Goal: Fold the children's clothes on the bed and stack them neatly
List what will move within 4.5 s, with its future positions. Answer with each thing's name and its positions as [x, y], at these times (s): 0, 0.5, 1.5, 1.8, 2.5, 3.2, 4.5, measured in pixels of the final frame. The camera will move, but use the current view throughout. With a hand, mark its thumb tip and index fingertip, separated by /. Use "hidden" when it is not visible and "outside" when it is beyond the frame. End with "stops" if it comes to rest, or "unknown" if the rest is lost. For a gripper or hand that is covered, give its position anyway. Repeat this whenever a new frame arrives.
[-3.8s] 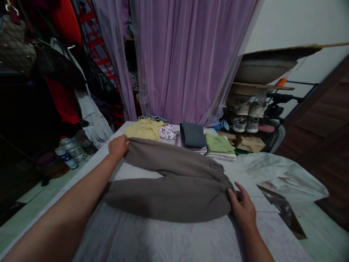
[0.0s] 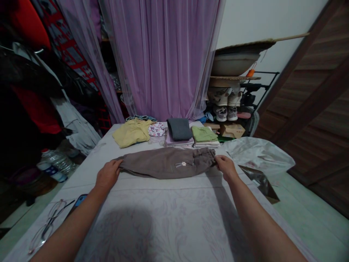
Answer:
gray-brown children's pants: [165, 163] [166, 163] [170, 177] [170, 178] [169, 179] [170, 176] [169, 176]
left hand: [118, 168]/[122, 161] [116, 170]/[126, 160] [146, 167]/[147, 164] [147, 176]/[151, 175] [147, 176]/[151, 171] [148, 171]/[149, 164] [124, 174]/[123, 175]
right hand: [212, 157]/[212, 158] [214, 157]/[215, 158] [178, 158]/[172, 151] [177, 163]/[170, 162] [176, 166]/[174, 163] [180, 173]/[179, 165] [216, 161]/[226, 156]

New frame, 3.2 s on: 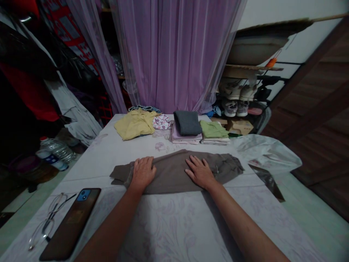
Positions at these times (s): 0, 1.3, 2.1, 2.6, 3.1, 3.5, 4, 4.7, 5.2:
gray-brown children's pants: [176, 172] [176, 172] [172, 169] [169, 168] [173, 167] [176, 170] [176, 168] [174, 170] [172, 170]
left hand: [153, 166]/[154, 158] [127, 169]/[126, 170] [111, 165]/[113, 162] [113, 164]/[113, 163] [113, 166]/[114, 165] [106, 161]/[109, 164] [114, 164]/[108, 173] [160, 172]/[158, 162] [154, 181]/[152, 167]
right hand: [186, 170]/[186, 161] [227, 159]/[236, 155] [240, 161]/[242, 162] [228, 162]/[232, 165] [235, 162]/[238, 160] [233, 165]/[237, 162] [232, 165]/[237, 161] [185, 170]/[183, 160] [204, 171]/[202, 162]

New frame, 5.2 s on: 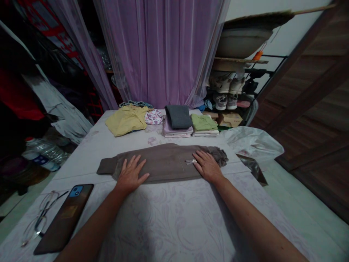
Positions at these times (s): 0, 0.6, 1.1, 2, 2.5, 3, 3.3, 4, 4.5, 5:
gray-brown children's pants: [165, 163] [165, 163] [165, 163] [168, 166] [166, 163] [168, 163] [172, 162] [183, 160] stops
left hand: [147, 174]/[145, 161] [132, 181]/[135, 177] [132, 182]/[133, 179] [108, 172]/[111, 173] [104, 174]/[103, 176] [111, 165]/[108, 167] [117, 160]/[113, 155] [163, 164]/[167, 157] [154, 159]/[158, 155] [141, 149]/[144, 147]
right hand: [195, 162]/[193, 154] [186, 178]/[183, 172] [188, 176]/[183, 174] [189, 177]/[184, 174] [171, 173]/[167, 164] [152, 185]/[151, 171] [153, 184]/[151, 171] [178, 162]/[175, 156] [175, 168]/[175, 157] [159, 179]/[154, 171]

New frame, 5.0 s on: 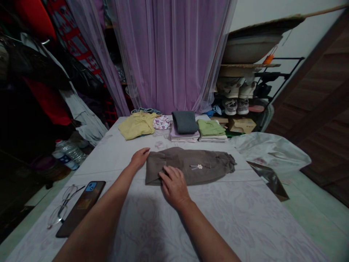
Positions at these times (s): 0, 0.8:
right hand: [164, 181]/[159, 173] [153, 181]/[149, 179]

